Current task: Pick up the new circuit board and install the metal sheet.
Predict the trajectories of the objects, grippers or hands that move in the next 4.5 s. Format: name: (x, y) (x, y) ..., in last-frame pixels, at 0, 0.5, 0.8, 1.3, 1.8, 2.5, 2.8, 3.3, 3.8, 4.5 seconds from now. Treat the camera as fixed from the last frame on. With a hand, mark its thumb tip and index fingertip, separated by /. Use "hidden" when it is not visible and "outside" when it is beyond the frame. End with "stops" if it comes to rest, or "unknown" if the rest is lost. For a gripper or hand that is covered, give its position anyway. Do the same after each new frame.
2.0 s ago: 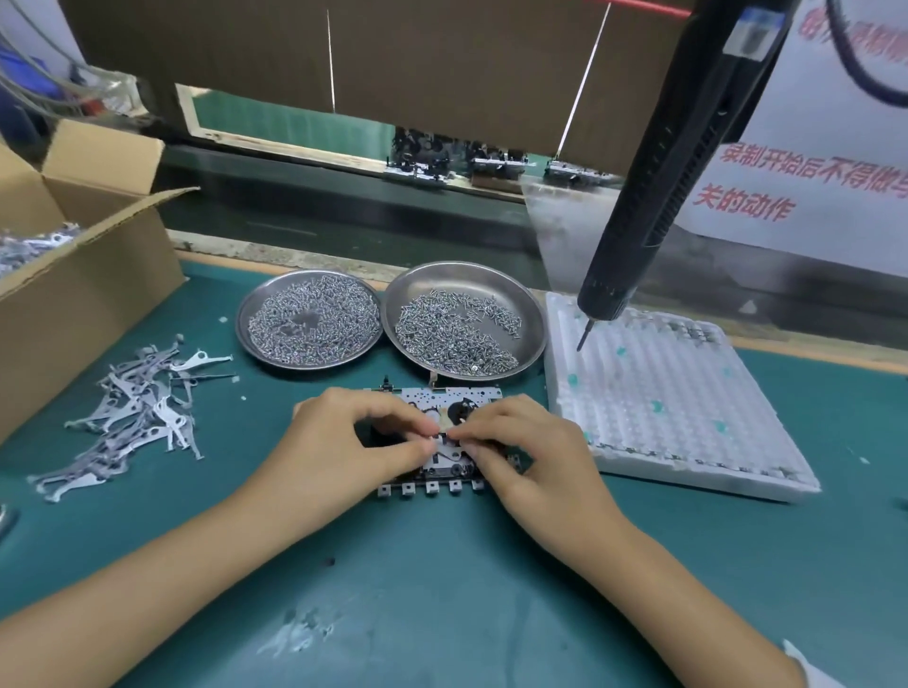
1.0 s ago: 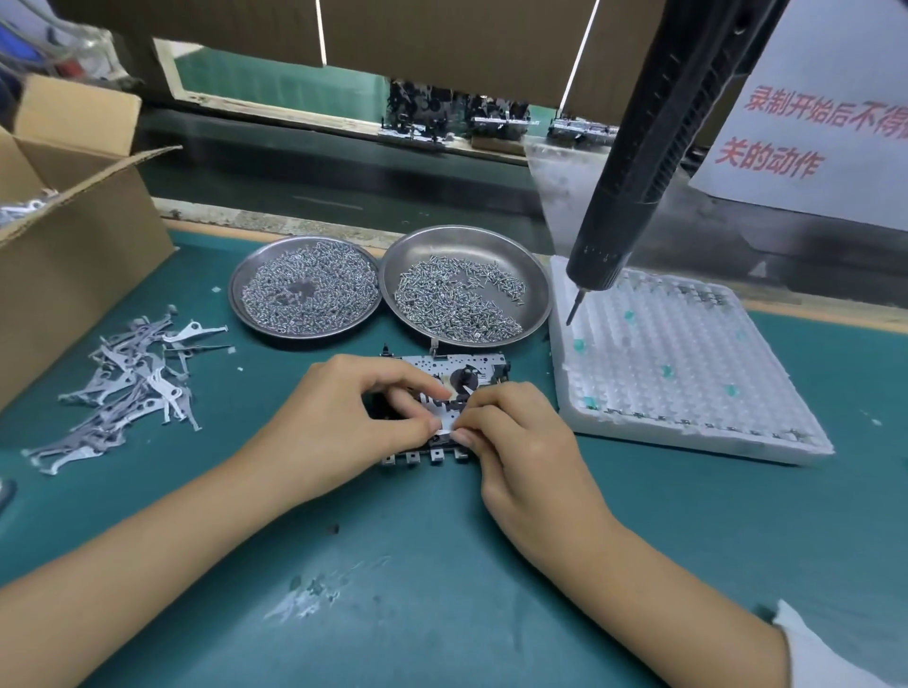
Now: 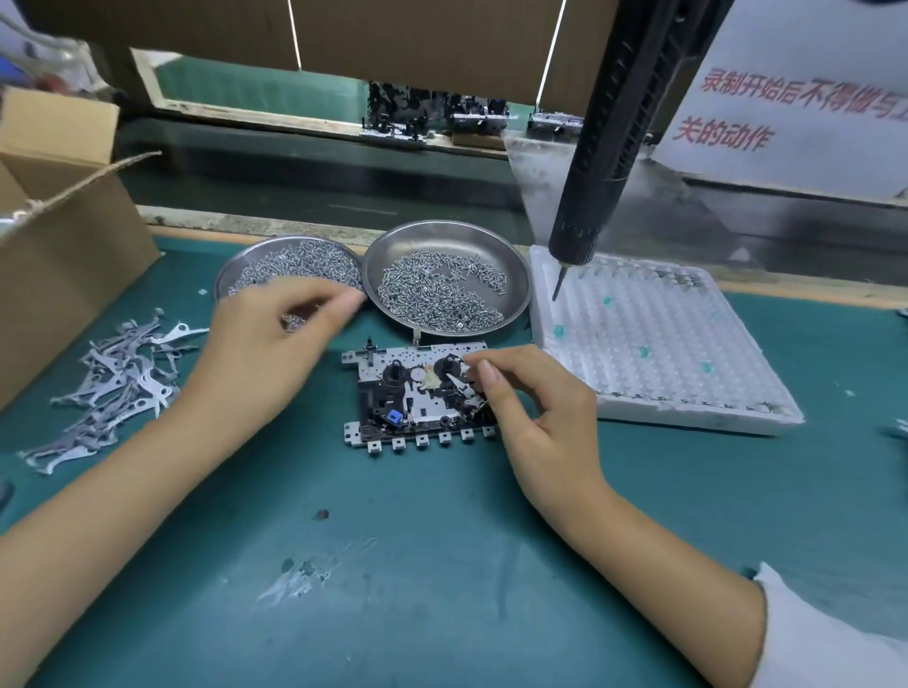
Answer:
left hand: (364, 309)/(368, 309) (305, 301)/(302, 303) (307, 287)/(305, 284) (336, 300)/(332, 294) (391, 316)/(387, 300) (441, 358)/(433, 334) (440, 358)/(430, 336) (441, 362)/(431, 320) (458, 377)/(447, 344) (425, 353)/(435, 334)
right hand: (485, 367)/(465, 364) (481, 369)/(461, 367) (477, 367)/(457, 364) (460, 307)/(462, 292) (465, 278)/(458, 266) (437, 359)/(429, 342) (435, 364)/(426, 350) (434, 356)/(417, 346) (441, 374)/(426, 352) (697, 272)/(671, 260)

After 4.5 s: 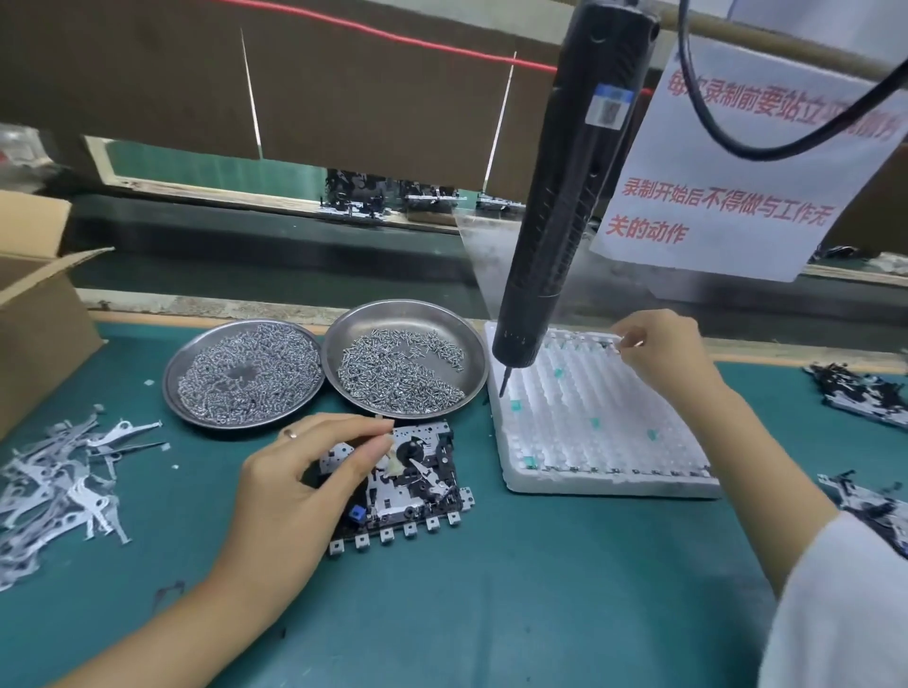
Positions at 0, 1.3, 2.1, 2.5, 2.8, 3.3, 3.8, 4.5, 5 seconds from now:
small metal part with green top: hidden (446, 436) (418, 453) (405, 465) (403, 483) (388, 519) (385, 511) (387, 503) (392, 499)
left hand: (388, 447)/(397, 428) (397, 449)/(404, 400) (425, 470)/(419, 435) (421, 473)/(413, 414) (409, 480)/(407, 427) (378, 444)/(391, 447) (398, 529)/(410, 473) (393, 524)/(409, 463) (394, 519)/(409, 467)
right hand: (635, 345)/(611, 334) (461, 453)/(453, 434) (416, 465)/(410, 440) (413, 472)/(400, 449) (407, 484)/(397, 471) (391, 510)/(381, 504) (389, 515)/(376, 503) (390, 512)/(378, 494) (400, 507)/(381, 499)

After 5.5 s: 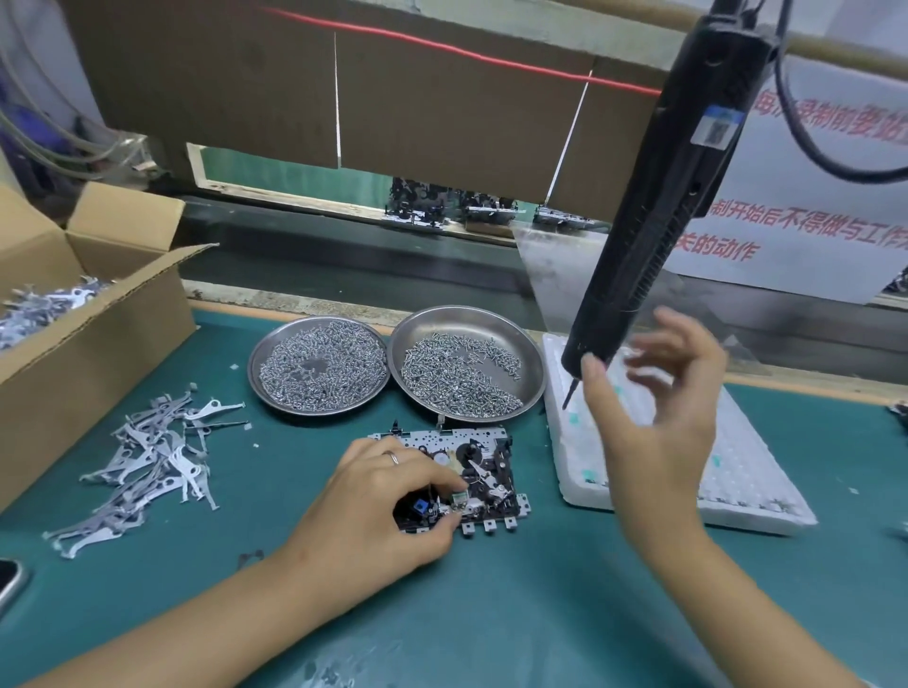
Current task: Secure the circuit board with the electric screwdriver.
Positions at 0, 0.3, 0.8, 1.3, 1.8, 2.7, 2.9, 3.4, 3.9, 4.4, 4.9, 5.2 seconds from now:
black electric screwdriver: (663, 201) (656, 199) (625, 266) (622, 288) (606, 282) (568, 291) (569, 293) (569, 295) (567, 300) (592, 284) (596, 277) (599, 276)
right hand: (581, 369)/(635, 323) (584, 229)/(683, 162) (545, 295)/(584, 292) (539, 321)/(570, 299) (520, 318)/(549, 303) (485, 334)/(517, 328) (487, 334)/(520, 325) (488, 338)/(517, 326) (487, 342)/(510, 332) (508, 327)/(534, 317) (514, 321)/(542, 308) (515, 317)/(544, 295)

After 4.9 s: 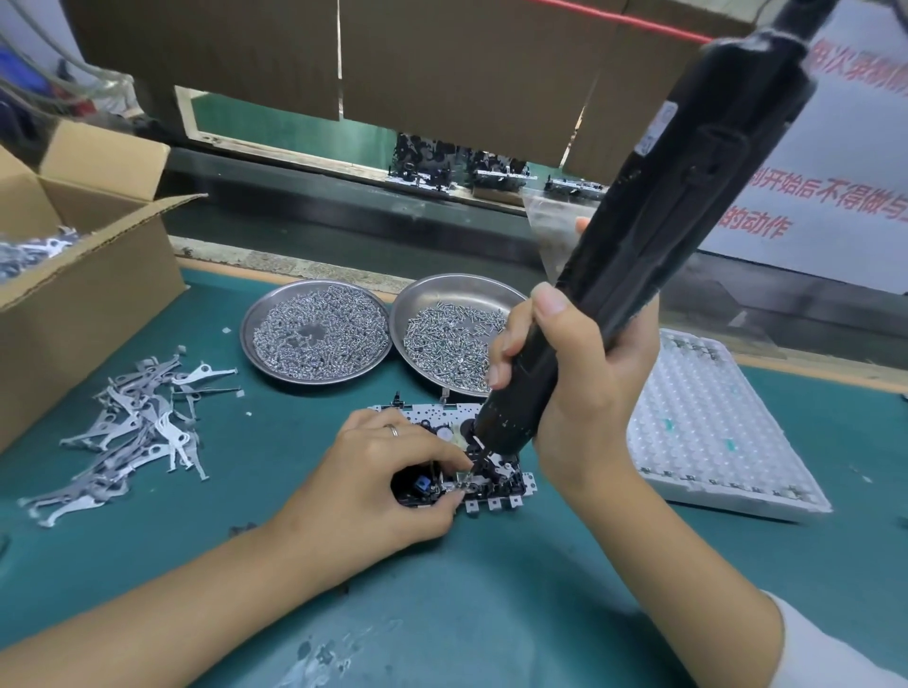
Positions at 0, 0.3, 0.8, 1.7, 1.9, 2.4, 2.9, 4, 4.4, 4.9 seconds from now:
black electric screwdriver: (638, 238) (642, 238) (603, 271) (624, 285) (617, 278) (617, 280) (627, 260) (717, 170) (723, 145) (583, 248)
left hand: (465, 499)/(473, 470) (462, 499)/(473, 470) (460, 503)/(471, 472) (462, 505)/(473, 473) (471, 498)/(473, 471) (473, 497)/(473, 471) (472, 498)/(476, 472) (478, 500)/(479, 478) (477, 490)/(477, 469) (467, 496)/(457, 479)
right hand: (536, 289)/(566, 276) (536, 284)/(568, 262) (516, 303)/(549, 298) (535, 313)/(559, 287) (533, 302)/(558, 279) (533, 310)/(557, 288) (539, 286)/(582, 256) (683, 118)/(667, 147) (757, 56)/(620, 163) (491, 285)/(513, 277)

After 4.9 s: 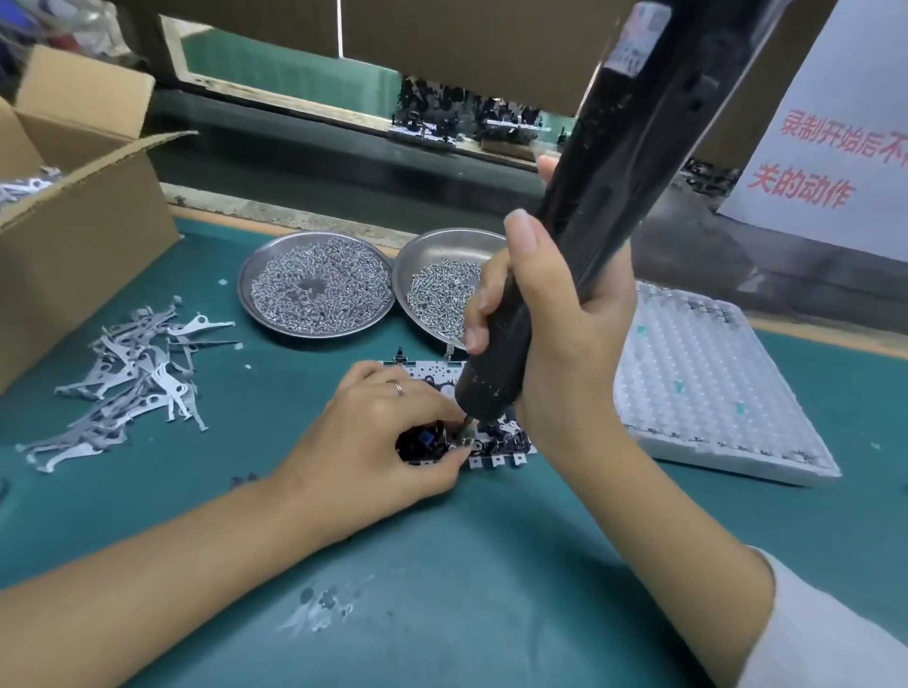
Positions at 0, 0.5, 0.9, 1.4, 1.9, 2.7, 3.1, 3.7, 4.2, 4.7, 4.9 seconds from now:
black electric screwdriver: (610, 177) (606, 173) (600, 179) (606, 174) (737, 96) (736, 137) (660, 141) (619, 182) stops
left hand: (472, 450)/(461, 434) (468, 449)/(455, 432) (470, 450)/(454, 435) (478, 451)/(462, 436) (471, 467)/(475, 444) (480, 444)/(487, 423) (471, 448)/(472, 425) (474, 452)/(460, 433) stops
right hand: (505, 221)/(530, 212) (497, 226)/(529, 216) (488, 231)/(531, 248) (493, 225)/(534, 223) (679, 89)/(683, 103) outside/(670, 71) (509, 184)/(551, 178) (503, 221)/(538, 223) (505, 222)/(535, 212) (505, 231)/(532, 218) (507, 230)/(532, 217)

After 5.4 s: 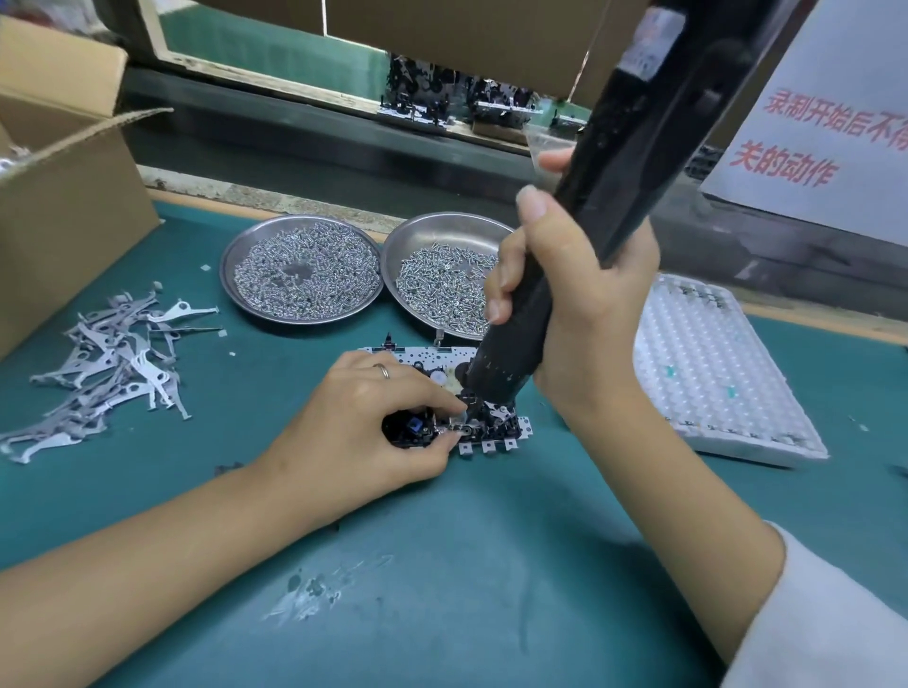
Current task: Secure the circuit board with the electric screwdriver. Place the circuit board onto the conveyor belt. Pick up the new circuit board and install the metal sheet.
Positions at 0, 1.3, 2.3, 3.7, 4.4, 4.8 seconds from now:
black and silver circuit board: (443, 400) (454, 402) (504, 526) outside stops
black electric screwdriver: (621, 170) (676, 75) stops
left hand: (456, 439)/(463, 415) (456, 437)/(444, 419) (410, 343)/(425, 334) (485, 369)/(490, 353) (599, 230)/(561, 223) unknown
right hand: (520, 193)/(542, 197) (511, 382)/(497, 381) (468, 615)/(493, 546) (743, 395)/(756, 369) (563, 392)/(543, 343) (573, 387)/(555, 335)

